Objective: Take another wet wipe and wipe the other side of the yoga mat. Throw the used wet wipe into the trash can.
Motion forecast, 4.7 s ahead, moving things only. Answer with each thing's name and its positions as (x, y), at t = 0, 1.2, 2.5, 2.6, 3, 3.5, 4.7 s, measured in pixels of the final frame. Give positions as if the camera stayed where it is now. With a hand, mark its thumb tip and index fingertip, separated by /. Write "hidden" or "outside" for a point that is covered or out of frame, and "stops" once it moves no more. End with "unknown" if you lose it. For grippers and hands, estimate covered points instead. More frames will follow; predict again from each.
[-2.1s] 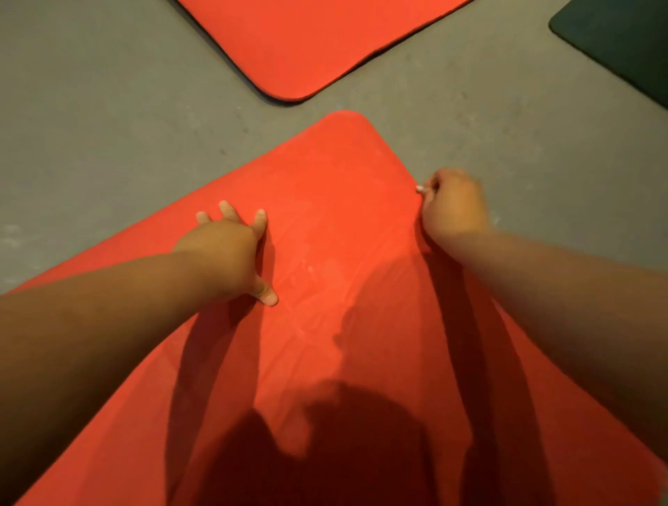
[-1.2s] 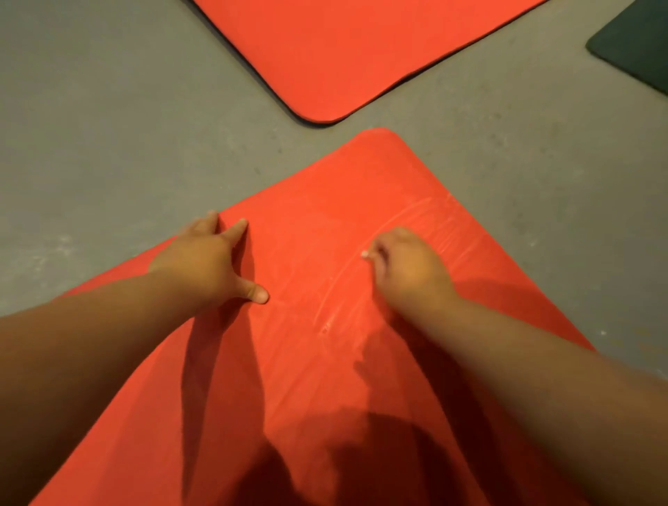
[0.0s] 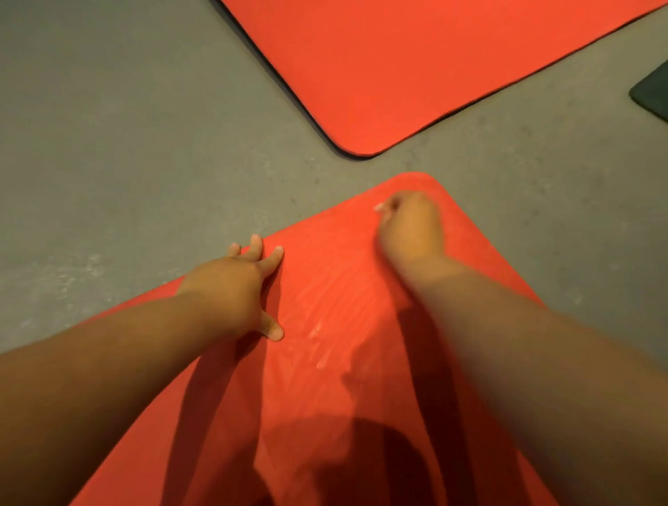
crumpled wet wipe: (380, 208) (412, 252) hidden hidden hidden hidden hidden
left hand: (280, 339)/(282, 239) (280, 333)/(267, 242) unknown
right hand: (389, 211)/(386, 213) (417, 255)/(419, 260) unknown

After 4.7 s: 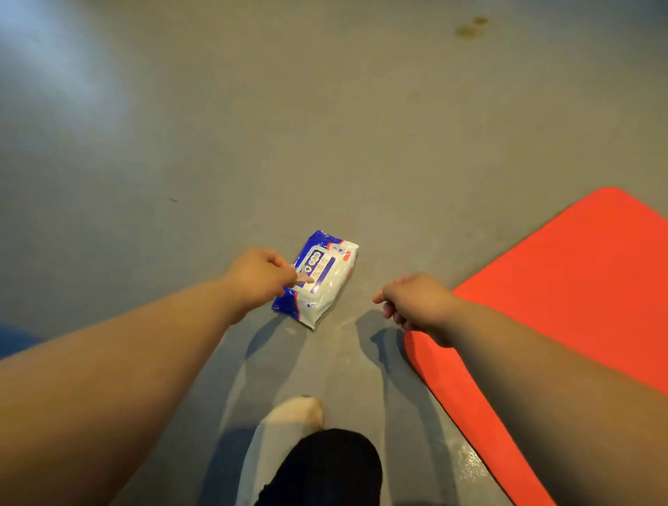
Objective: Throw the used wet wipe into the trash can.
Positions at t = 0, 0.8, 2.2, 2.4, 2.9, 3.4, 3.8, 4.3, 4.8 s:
blue and white wet wipe pack: (318, 278) (318, 278) (270, 221) (262, 227) (269, 277) stops
crumpled wet wipe: hidden (309, 326) hidden hidden (369, 353) outside outside outside (257, 458)
left hand: (305, 278)/(289, 279) (307, 315)/(304, 318) (271, 238)/(247, 205) (262, 246)/(236, 211) (275, 318)/(267, 292) (230, 472)/(238, 467) outside outside (241, 452)/(249, 457)
right hand: (382, 300)/(378, 306) (405, 339)/(396, 327) (399, 335)/(394, 325) (402, 327)/(396, 325) (374, 353)/(372, 355) outside outside outside (266, 468)/(262, 474)

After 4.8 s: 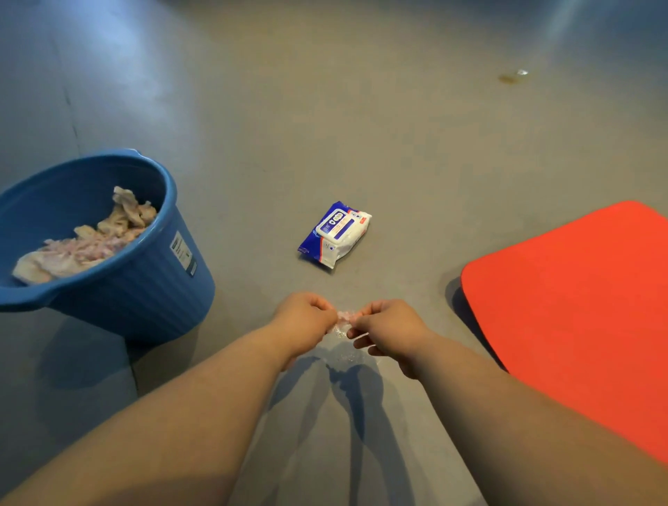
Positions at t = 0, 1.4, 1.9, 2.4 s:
crumpled wet wipe: (347, 318) (255, 323) (295, 347) (303, 361)
left hand: (331, 317)/(339, 319) (252, 317)/(257, 322) (296, 335)/(296, 329) (300, 355)/(301, 365)
right hand: (355, 323)/(350, 327) (335, 330)/(332, 316) (387, 350)/(386, 330) (369, 350)/(362, 349)

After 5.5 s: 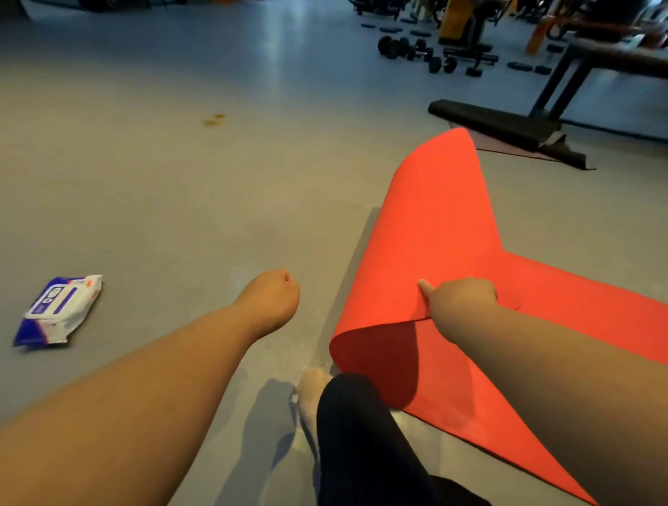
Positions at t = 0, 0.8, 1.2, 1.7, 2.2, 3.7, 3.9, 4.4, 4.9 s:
red yoga mat: (501, 360) (411, 299) stops
crumpled wet wipe: hidden (80, 313) (33, 367) (5, 428) (24, 495) outside (115, 494) (55, 411) (146, 294)
left hand: (284, 280)/(290, 290) (82, 312)/(75, 314) (22, 375)/(18, 375) outside outside outside outside outside outside
right hand: (444, 292)/(432, 279) (98, 312)/(91, 309) (29, 367)/(39, 372) (1, 429)/(11, 421) (13, 501)/(36, 487) outside/(118, 499) (104, 497)/(126, 484) (43, 415)/(59, 419) (126, 295)/(157, 302)

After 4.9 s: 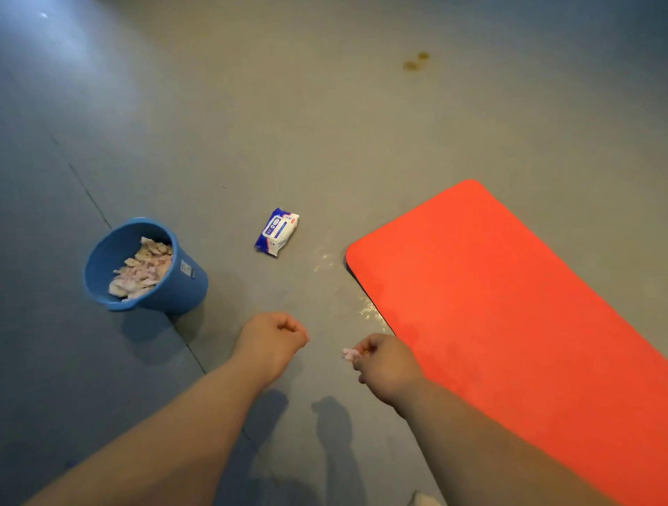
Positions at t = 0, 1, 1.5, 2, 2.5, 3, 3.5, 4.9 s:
crumpled wet wipe: (351, 355) (385, 385) (352, 501) outside outside outside outside (142, 271)
crumpled wet wipe: hidden hidden outside outside outside outside outside (87, 263)
left hand: (304, 337)/(306, 341) (326, 364)/(330, 371) (291, 486)/(291, 488) outside outside outside outside (92, 261)/(93, 262)
right hand: (344, 352)/(354, 360) (384, 389)/(384, 391) (345, 498)/outside outside outside outside outside (140, 274)/(145, 273)

